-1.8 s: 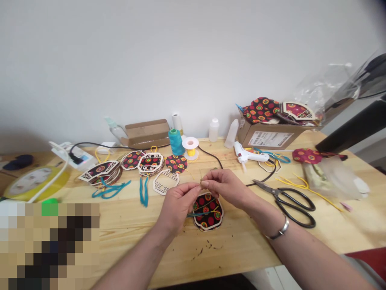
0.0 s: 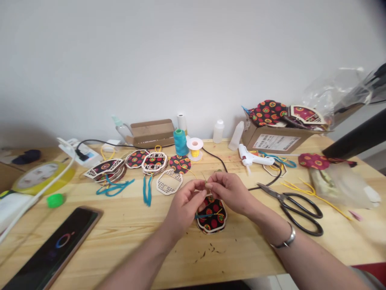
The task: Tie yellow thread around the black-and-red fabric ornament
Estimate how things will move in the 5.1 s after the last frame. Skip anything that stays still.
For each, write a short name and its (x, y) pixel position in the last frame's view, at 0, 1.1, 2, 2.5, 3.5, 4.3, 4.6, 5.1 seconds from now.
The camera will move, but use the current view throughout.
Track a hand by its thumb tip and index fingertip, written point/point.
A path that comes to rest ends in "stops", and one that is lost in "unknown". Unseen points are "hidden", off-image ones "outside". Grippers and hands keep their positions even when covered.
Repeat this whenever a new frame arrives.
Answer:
left hand: (208, 191)/(210, 186) (208, 191)/(209, 193) (202, 185)/(202, 187) (200, 184)/(199, 186) (209, 189)/(210, 191) (208, 189)/(210, 192) (206, 188)/(209, 190) (203, 185)/(204, 186)
right hand: (207, 185)/(210, 191) (205, 186)/(208, 192) (206, 190)/(207, 199) (201, 216)/(205, 217) (206, 184)/(209, 188) (206, 183)/(211, 190) (204, 186)/(208, 188) (208, 182)/(210, 188)

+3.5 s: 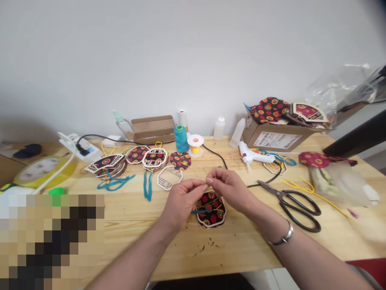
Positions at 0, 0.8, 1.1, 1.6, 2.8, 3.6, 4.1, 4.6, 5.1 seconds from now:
left hand: (209, 185)/(211, 187) (208, 184)/(210, 188) (207, 184)/(209, 186) (203, 181)/(204, 182) (209, 187)/(207, 177) (208, 188)/(211, 188) (205, 184)/(206, 188) (201, 179)/(201, 181) (200, 178)/(199, 181)
right hand: (206, 180)/(209, 184) (206, 179)/(211, 186) (204, 182)/(208, 184) (208, 178)/(210, 184) (205, 180)/(210, 186) (204, 182)/(210, 187) (207, 178)/(206, 184) (207, 183)/(211, 193) (202, 209)/(201, 212)

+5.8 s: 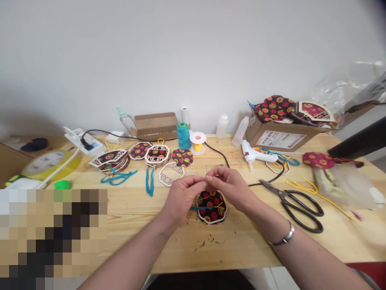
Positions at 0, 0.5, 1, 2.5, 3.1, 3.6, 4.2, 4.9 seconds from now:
left hand: (210, 181)/(212, 181) (211, 182)/(213, 183) (211, 182)/(214, 182) (207, 179)/(210, 183) (207, 184)/(207, 186) (214, 193)/(216, 196) (211, 184)/(211, 177) (210, 184)/(213, 182)
right hand: (205, 177)/(208, 180) (208, 176)/(211, 181) (208, 175)/(213, 180) (208, 176)/(213, 183) (216, 169)/(216, 175) (211, 170)/(215, 177) (208, 176)/(213, 183) (209, 178)/(211, 183)

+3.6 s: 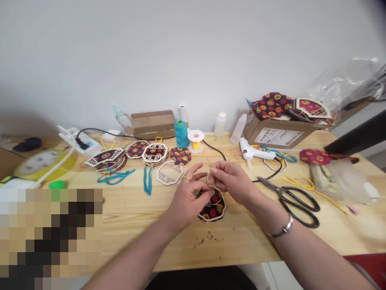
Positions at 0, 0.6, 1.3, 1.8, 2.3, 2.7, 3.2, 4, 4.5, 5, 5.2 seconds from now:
left hand: (212, 191)/(214, 194) (209, 181)/(209, 175) (208, 181)/(211, 180) (208, 181)/(211, 180) (208, 181)/(210, 180) (207, 181)/(209, 180) (204, 176)/(203, 178) (200, 173)/(198, 175) (210, 180)/(212, 180) (210, 181)/(211, 181) (208, 178)/(210, 182)
right hand: (209, 168)/(213, 175) (207, 174)/(211, 181) (207, 176)/(209, 181) (205, 176)/(209, 181) (205, 176)/(209, 182) (204, 176)/(208, 180) (211, 174)/(214, 184) (194, 213)/(202, 211) (202, 176)/(207, 180) (206, 174)/(211, 180) (207, 173)/(212, 179)

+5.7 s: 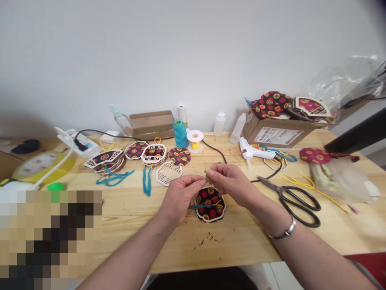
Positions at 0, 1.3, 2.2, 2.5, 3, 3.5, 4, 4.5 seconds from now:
left hand: (207, 180)/(208, 181) (210, 191)/(212, 195) (206, 181)/(208, 181) (206, 181)/(207, 181) (206, 181)/(207, 182) (202, 178)/(203, 179) (199, 174)/(198, 175) (199, 174)/(198, 178)
right hand: (205, 172)/(212, 182) (209, 167)/(213, 173) (204, 175)/(208, 180) (204, 176)/(208, 180) (203, 177)/(207, 181) (206, 174)/(207, 184) (203, 183)/(205, 192) (207, 192)/(201, 195)

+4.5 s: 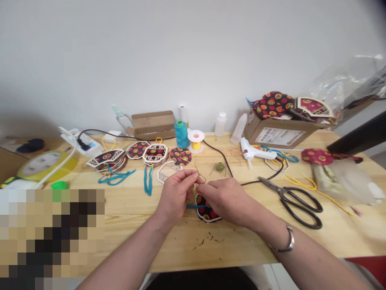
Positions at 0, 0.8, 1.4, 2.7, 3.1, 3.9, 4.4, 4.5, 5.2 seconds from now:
yellow thread: (201, 178) (208, 178) (205, 177) (207, 177) (209, 174) (209, 176) (207, 179) (207, 179) (209, 184)
left hand: (200, 175)/(199, 178) (209, 181)/(211, 184) (207, 180)/(209, 182) (206, 179)/(207, 186) (202, 177)/(202, 180) (210, 185)/(208, 178) (208, 181)/(210, 182) stops
right hand: (208, 192)/(202, 195) (206, 173)/(211, 177) (205, 173)/(207, 182) (208, 176)/(211, 182) (215, 168)/(214, 174) (208, 172)/(214, 178) (208, 177)/(210, 182) stops

